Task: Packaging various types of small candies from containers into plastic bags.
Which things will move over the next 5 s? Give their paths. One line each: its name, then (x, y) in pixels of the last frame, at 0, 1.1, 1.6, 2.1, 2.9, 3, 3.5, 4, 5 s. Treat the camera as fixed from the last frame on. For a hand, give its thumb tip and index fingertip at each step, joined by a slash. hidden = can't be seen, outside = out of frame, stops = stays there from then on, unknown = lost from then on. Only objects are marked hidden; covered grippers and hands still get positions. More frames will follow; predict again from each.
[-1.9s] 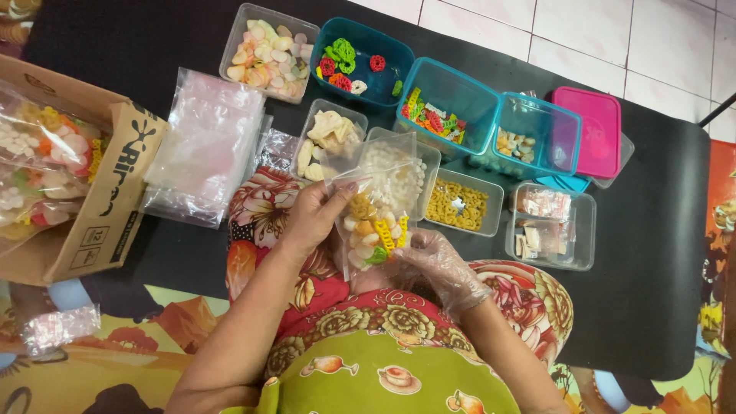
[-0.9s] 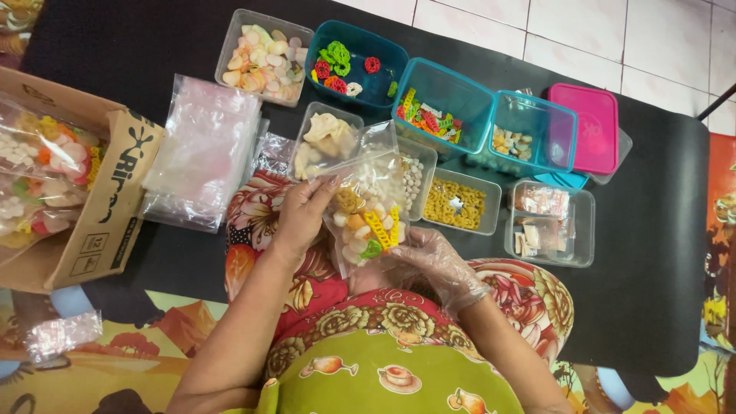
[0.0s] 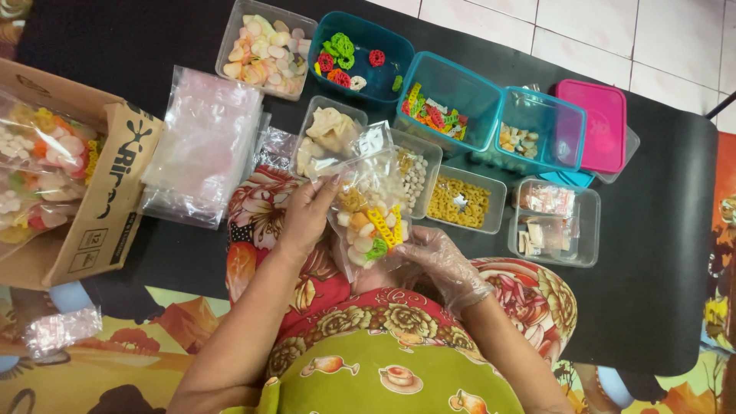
clear bag filled with colorful candies: (368, 204) (371, 210) (376, 214) (372, 215) (343, 238) (340, 231) (340, 236) (375, 246) (392, 256)
left hand: (339, 180)/(345, 191) (344, 187)/(350, 179) (348, 183)/(362, 188) (353, 195)/(340, 175) (310, 229)/(297, 218) (306, 226)/(296, 222) (320, 245)/(310, 247) (361, 275)/(384, 238) (378, 268)/(391, 229)
right hand: (394, 252)/(394, 241) (386, 258)/(388, 246) (390, 250)/(391, 234) (385, 249)/(383, 243) (362, 274)/(362, 254) (362, 274)/(363, 245) (369, 252)/(374, 211) (393, 261)/(379, 225) (414, 261)/(418, 260)

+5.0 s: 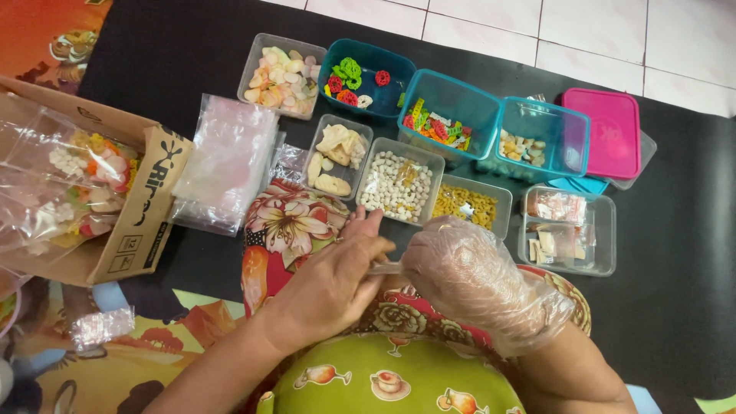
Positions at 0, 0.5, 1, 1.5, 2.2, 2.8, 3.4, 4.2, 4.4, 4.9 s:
clear bag filled with colorful candies: (389, 270) (391, 270) (392, 268) (397, 270) (403, 267) (412, 267) (407, 272) (403, 271) (406, 266) (179, 152)
left hand: (376, 283)/(384, 244) (390, 270)/(394, 264) (398, 260)/(397, 262) (408, 271)/(402, 272) (411, 269)/(408, 266) (411, 262)/(404, 273) (403, 266)/(402, 273) (407, 266)/(388, 272) (401, 258)/(394, 267) (88, 178)/(93, 189)
right hand: (412, 275)/(417, 274) (400, 266)/(409, 262) (409, 258)/(398, 245) (418, 263)/(426, 275) (430, 257)/(433, 264) (430, 259)/(438, 262) (425, 270)/(429, 270) (409, 266)/(410, 278) (424, 259)/(430, 258) (448, 245)/(452, 220)

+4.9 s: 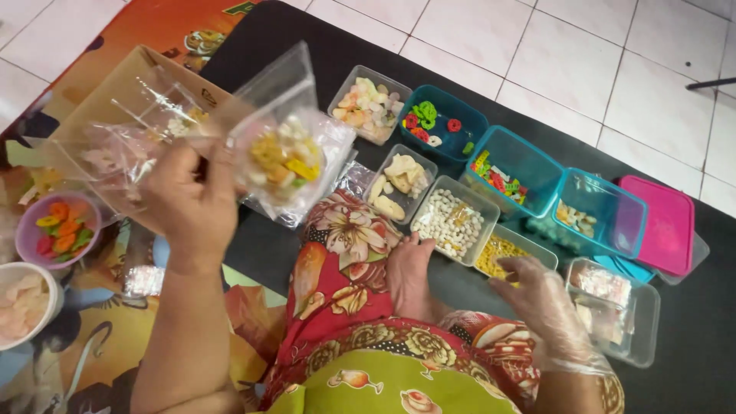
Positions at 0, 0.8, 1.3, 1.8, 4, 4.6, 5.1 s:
clear bag filled with colorful candies: (279, 140) (134, 157) (188, 165) stops
left hand: (222, 142)/(224, 152) (101, 196)/(105, 203) (127, 202)/(61, 237) (319, 250)/(308, 230) unknown
right hand: (492, 285)/(499, 262) (463, 294)/(465, 281) (466, 299)/(469, 287) (504, 310)/(515, 331) outside outside outside

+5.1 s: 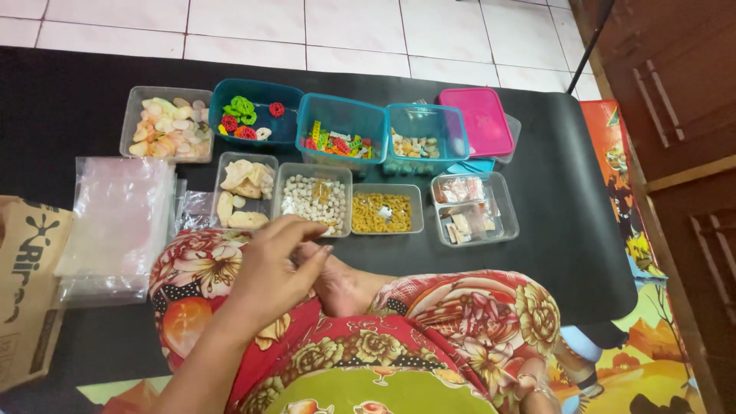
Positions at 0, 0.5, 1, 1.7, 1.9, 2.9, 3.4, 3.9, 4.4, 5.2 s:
empty clear plastic bag: (117, 222) (117, 222) (117, 222) (117, 222) (117, 222) (117, 222) (109, 230) (161, 208) (329, 253) (317, 189)
left hand: (323, 257)/(322, 234) (333, 277)/(325, 261) (262, 241)/(255, 232) (177, 240)/(158, 233) (178, 239)/(162, 233) (159, 229)/(106, 226) (146, 228)/(145, 235) (148, 224)/(157, 203) (289, 265)/(314, 256) (321, 251)/(326, 215)
right hand: (500, 354)/(509, 359) (546, 319)/(546, 313) (451, 260)/(454, 248) (428, 265)/(432, 260) (428, 263)/(428, 263) (423, 256)/(425, 254) (426, 258)/(428, 255) (422, 256)/(424, 250) (395, 241)/(378, 191) (325, 282)/(327, 230)

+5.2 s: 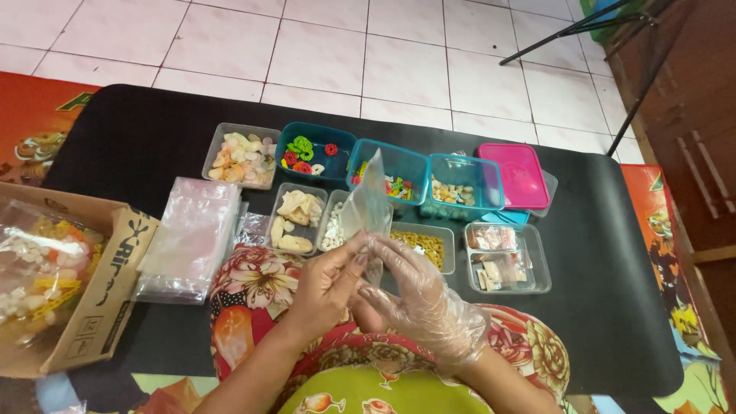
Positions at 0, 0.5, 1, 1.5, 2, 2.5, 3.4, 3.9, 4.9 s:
empty clear plastic bag: (367, 210) (364, 212) (365, 212) (366, 212) (357, 215) (358, 222) (349, 232) (345, 233) (359, 228)
left hand: (362, 264)/(370, 235) (366, 274)/(377, 243) (366, 282)/(375, 246) (360, 284)/(377, 247) (364, 279)/(376, 252) (363, 269)/(370, 266) (375, 284)/(356, 271) (362, 292)/(355, 271) (360, 280)/(355, 288)
right hand: (363, 291)/(370, 246) (371, 286)/(373, 247) (374, 289)/(371, 257) (377, 288)/(374, 256) (374, 294)/(373, 251) (366, 299)/(371, 257) (378, 301)/(358, 277) (379, 302)/(362, 287) (367, 295)/(373, 282)

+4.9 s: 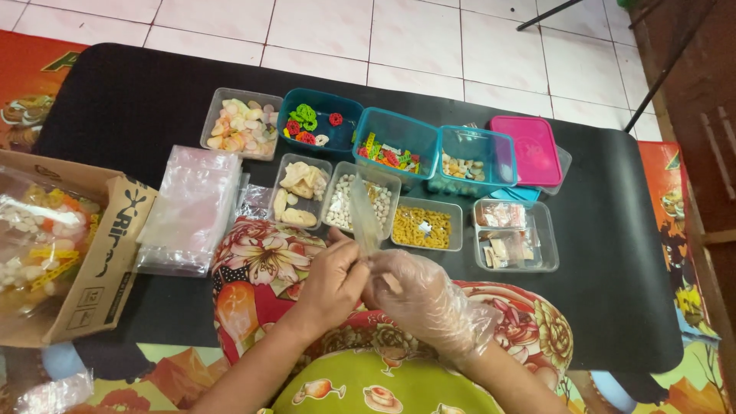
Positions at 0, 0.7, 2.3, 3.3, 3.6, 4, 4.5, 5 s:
empty clear plastic bag: (365, 216) (394, 211) (385, 259) (348, 241) (338, 244) (338, 247) (374, 213) (357, 234)
left hand: (363, 266)/(357, 274) (364, 267)/(356, 270) (388, 263)/(381, 235) (379, 243)/(383, 225) (390, 268)/(406, 248) (394, 265)/(415, 255) (382, 266)/(330, 203) (368, 221)/(354, 205)
right hand: (371, 282)/(376, 269) (408, 240)/(399, 228) (401, 273)/(392, 260) (415, 266)/(380, 248) (386, 270)/(363, 266) (387, 278)/(369, 245) (376, 258)/(370, 204) (345, 274)/(339, 234)

